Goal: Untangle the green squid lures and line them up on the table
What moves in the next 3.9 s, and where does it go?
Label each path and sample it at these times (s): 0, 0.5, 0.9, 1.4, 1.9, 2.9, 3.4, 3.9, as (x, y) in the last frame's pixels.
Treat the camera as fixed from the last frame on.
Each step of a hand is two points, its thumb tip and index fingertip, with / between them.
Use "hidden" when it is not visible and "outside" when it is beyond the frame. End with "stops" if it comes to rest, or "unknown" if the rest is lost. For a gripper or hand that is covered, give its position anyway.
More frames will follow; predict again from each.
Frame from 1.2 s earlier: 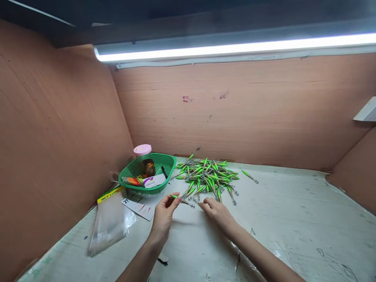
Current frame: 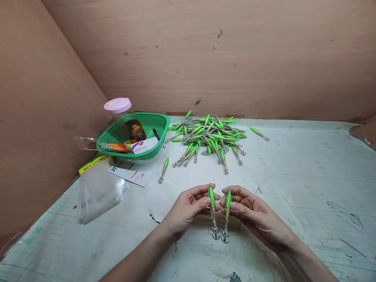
green squid lure: (213, 208) (214, 210) (213, 211) (205, 191) (207, 185) (202, 184) (220, 199) (231, 228)
green squid lure: (227, 211) (227, 213) (227, 213) (227, 200) (232, 201) (228, 202) stops
left hand: (214, 198)/(216, 188) (217, 201)/(218, 190) (216, 199)/(211, 185) (200, 189)/(197, 191) (202, 191)/(202, 186) (203, 191)/(209, 188) (223, 210)/(227, 211) (234, 232)/(244, 237)
right hand: (232, 202)/(224, 193) (231, 206)/(223, 194) (230, 203)/(221, 194) (230, 193)/(233, 185) (231, 192)/(232, 188) unknown

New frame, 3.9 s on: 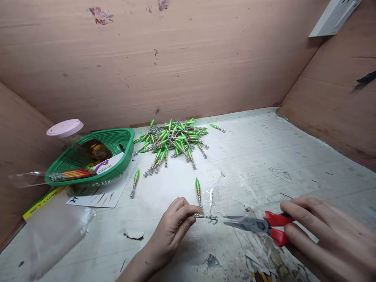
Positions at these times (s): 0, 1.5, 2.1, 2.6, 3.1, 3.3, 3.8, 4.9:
red-handled pliers: (266, 226) hidden (257, 225) (290, 212) (297, 180) stops
green squid lure: (198, 215) (198, 214) (181, 190) stops
green squid lure: (199, 192) (199, 192) (199, 192) (199, 192) (199, 192) (199, 192) (182, 188) (178, 188)
green squid lure: (136, 181) (136, 181) (136, 181) (136, 181) (136, 181) (134, 176) (164, 193) (144, 198)
left hand: (192, 217)/(202, 218) (187, 212)/(196, 211) (200, 200)/(205, 191) (165, 231)/(167, 231) (127, 187)/(126, 186) (132, 180)/(129, 175) (165, 190)/(163, 186) (170, 189)/(165, 187)

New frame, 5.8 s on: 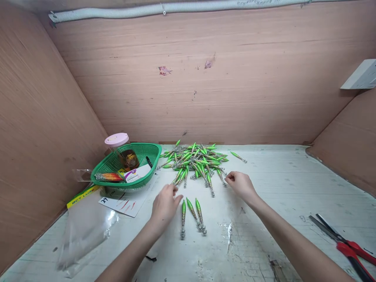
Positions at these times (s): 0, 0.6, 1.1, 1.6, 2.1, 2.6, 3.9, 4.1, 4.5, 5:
green squid lure: hidden (173, 180) (175, 185) (194, 212) (191, 216) (194, 231) (203, 277) stops
green squid lure: (210, 183) (213, 185) (216, 186) (209, 210) (211, 218) (210, 210) (206, 212) stops
green squid lure: hidden hidden hidden (168, 183) (168, 183) (168, 183) (158, 181) (160, 188) (179, 209) (193, 222)
green squid lure: hidden hidden hidden (171, 186) (171, 186) (171, 186) (161, 184) (165, 190) (187, 215) (201, 231)
green squid lure: hidden hidden hidden hidden hidden hidden (179, 182) (186, 184) (215, 209) (219, 226)
left hand: (179, 195)/(177, 193) (176, 177)/(175, 177) (179, 183)/(177, 186) (198, 206)/(199, 202) (193, 213)/(194, 206) (195, 237)/(198, 218) (159, 188)/(161, 187) (165, 187)/(165, 181) (187, 207)/(188, 194) (201, 224)/(204, 205)
right hand: (228, 181)/(226, 183) (212, 183)/(214, 183) (215, 186)/(218, 188) (207, 208)/(210, 213) (209, 212)/(212, 217) (210, 210)/(214, 211) (180, 179)/(179, 182) (188, 185)/(187, 185) (216, 205)/(211, 204) (219, 215)/(212, 204)

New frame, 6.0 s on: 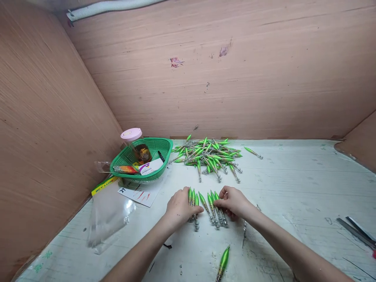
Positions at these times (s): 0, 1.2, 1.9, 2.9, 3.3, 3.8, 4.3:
green squid lure: (197, 209) (194, 195) (194, 195) hidden hidden hidden hidden
green squid lure: (216, 206) (204, 194) (204, 194) hidden hidden hidden hidden
green squid lure: (190, 202) (187, 190) (187, 190) hidden hidden hidden hidden
green squid lure: (193, 204) (190, 191) (190, 191) hidden hidden hidden hidden
green squid lure: (221, 207) (208, 194) (208, 194) hidden hidden hidden hidden
green squid lure: hidden (193, 149) (188, 148) (225, 178) (226, 187) (196, 185) (183, 192)
green squid lure: hidden (217, 150) (240, 143) (235, 181) (233, 189) (241, 249) (246, 261)
left hand: (200, 208)/(189, 191) (194, 158)/(197, 157) (186, 150)/(187, 147) (219, 173)/(214, 164) (226, 180)/(219, 172) (196, 181)/(196, 174) (189, 180)/(189, 177)
right hand: (215, 203)/(220, 197) (214, 152)/(214, 151) (235, 136)/(233, 140) (239, 173)/(227, 168) (235, 179)/(229, 174) (236, 249)/(239, 235) (241, 172)/(237, 173)

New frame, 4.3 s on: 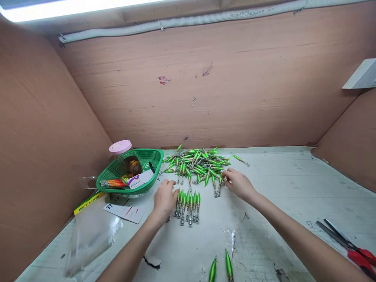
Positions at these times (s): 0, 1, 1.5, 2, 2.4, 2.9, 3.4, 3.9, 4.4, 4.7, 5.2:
green squid lure: hidden (212, 178) (219, 172) (235, 206) (233, 211) (228, 217) (204, 219) (205, 239) (193, 258) (207, 270) (207, 270)
green squid lure: (220, 183) (230, 177) (252, 186) (248, 207) (245, 211) (241, 217) (208, 202) (223, 220) (240, 248) (239, 266) (239, 266)
left hand: (179, 191)/(179, 188) (213, 183)/(212, 177) (221, 174)/(217, 172) (244, 206)/(242, 202) (246, 215)/(237, 211) (241, 219)/(233, 212) (214, 221)/(208, 215) (216, 241)/(211, 232) (193, 268)/(192, 255) (212, 223)/(210, 215) (212, 176)/(213, 172)
right hand: (229, 181)/(225, 182) (230, 177)/(234, 181) (250, 183)/(257, 192) (248, 202)/(249, 209) (243, 207)/(244, 212) (238, 211)/(244, 219) (208, 202)/(214, 206) (225, 217)/(219, 219) (241, 258)/(246, 258) (240, 209)/(248, 217) (235, 174)/(232, 175)

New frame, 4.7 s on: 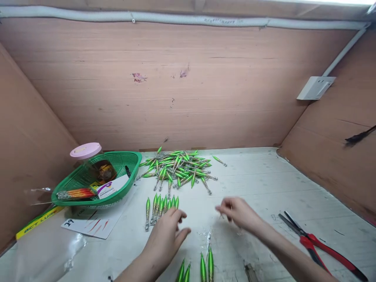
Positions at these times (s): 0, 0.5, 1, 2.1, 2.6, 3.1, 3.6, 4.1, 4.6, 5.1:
green squid lure: hidden (193, 172) (193, 178) (191, 222) (182, 209) hidden hidden hidden hidden hidden
green squid lure: hidden (206, 173) (208, 174) (204, 221) (193, 211) hidden hidden hidden hidden hidden
green squid lure: hidden hidden hidden (199, 184) (199, 184) (204, 184) (207, 185) (202, 188) (211, 195) (223, 205)
green squid lure: hidden hidden hidden (217, 182) (217, 182) (221, 179) (224, 190) (225, 192) (223, 195) (233, 204)
left hand: (186, 229)/(185, 221) (191, 179)/(192, 175) (194, 181)/(191, 183) (198, 209)/(191, 202) (184, 201)/(181, 196) (201, 187)/(199, 184) (201, 189)/(200, 185) (199, 189)/(198, 191) (211, 194)/(206, 196) (221, 202)/(218, 204)
right hand: (214, 211)/(222, 218) (213, 176)/(209, 176) (218, 177)/(213, 177) (205, 220)/(204, 222) (193, 207)/(194, 204) (225, 180)/(218, 181) (229, 191)/(223, 194) (221, 189)/(223, 190) (216, 192)/(220, 192) (225, 202)/(225, 202)

